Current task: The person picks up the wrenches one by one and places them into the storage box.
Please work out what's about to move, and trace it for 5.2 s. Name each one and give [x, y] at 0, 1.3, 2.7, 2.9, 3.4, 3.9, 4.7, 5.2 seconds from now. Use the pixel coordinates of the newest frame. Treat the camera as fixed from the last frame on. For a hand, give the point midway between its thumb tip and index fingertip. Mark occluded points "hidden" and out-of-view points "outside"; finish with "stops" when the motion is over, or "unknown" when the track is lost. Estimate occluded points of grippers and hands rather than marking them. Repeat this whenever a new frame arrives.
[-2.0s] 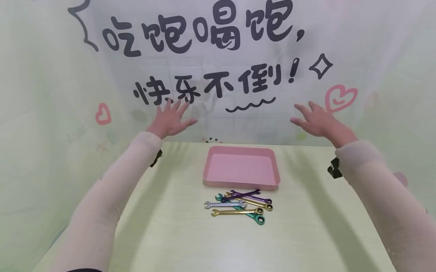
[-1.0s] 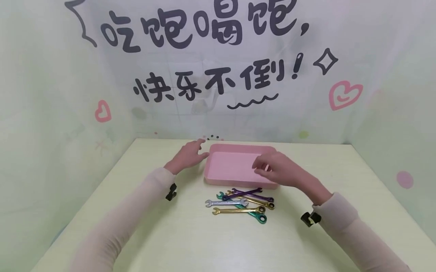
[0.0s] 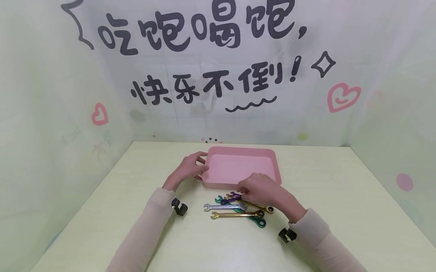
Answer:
black ratchet wrench: [240, 197] [241, 198] [240, 169] [242, 166] [246, 165] [248, 162] [250, 159] [247, 169]
right hand: [233, 195] [242, 197] [239, 170] [242, 168] [245, 166] [249, 164] [249, 163] [246, 171]

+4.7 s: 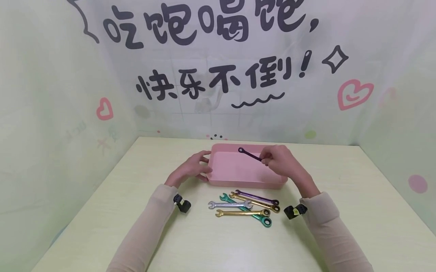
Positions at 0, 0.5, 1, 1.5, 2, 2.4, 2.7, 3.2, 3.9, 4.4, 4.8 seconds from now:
black ratchet wrench: [256, 157] [253, 167] [252, 174] [250, 177] [252, 178] [252, 179] [252, 179] [252, 179] hidden hidden hidden
right hand: [255, 161] [252, 169] [251, 174] [249, 176] [247, 177] [247, 178] [246, 178] [247, 178] [240, 171] [228, 181] [222, 191]

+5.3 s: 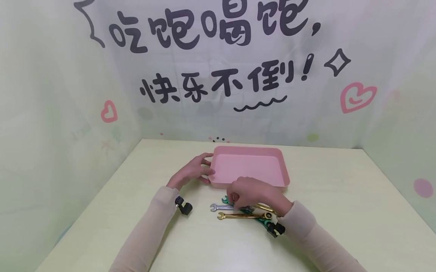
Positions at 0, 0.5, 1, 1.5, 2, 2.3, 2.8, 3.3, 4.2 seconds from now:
silver open-end wrench: [232, 208] [232, 207] [232, 207] [233, 200] [238, 185] [241, 173] [248, 165] [251, 169] [251, 180]
right hand: [225, 208] [228, 207] [230, 210] [230, 199] [235, 184] [237, 174] [244, 165] [245, 169] [245, 177]

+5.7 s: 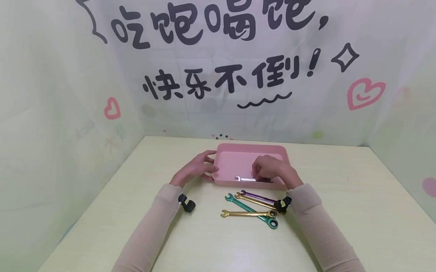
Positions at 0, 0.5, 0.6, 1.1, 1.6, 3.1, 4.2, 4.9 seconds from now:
gold ratchet wrench: [248, 214] [248, 214] [248, 214] [248, 214] [248, 214] [248, 217] [247, 203] [251, 191]
right hand: [249, 178] [249, 176] [248, 175] [243, 174] [231, 189] [241, 217] [239, 203] [242, 192]

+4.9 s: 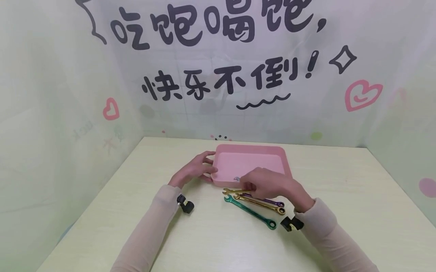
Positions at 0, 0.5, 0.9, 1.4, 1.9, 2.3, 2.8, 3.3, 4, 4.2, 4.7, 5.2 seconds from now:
gold ratchet wrench: [250, 192] [250, 180] [249, 169] [254, 159] [254, 162] [253, 165] [253, 171] [253, 174] stops
right hand: [241, 192] [240, 182] [239, 170] [244, 159] [245, 161] [244, 165] [246, 170] [245, 172] stops

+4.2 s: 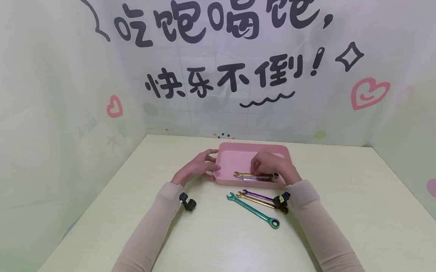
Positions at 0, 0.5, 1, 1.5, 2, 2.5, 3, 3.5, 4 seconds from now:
right hand: [247, 172] [247, 173] [246, 171] [241, 170] [241, 177] [245, 192] [245, 204] stops

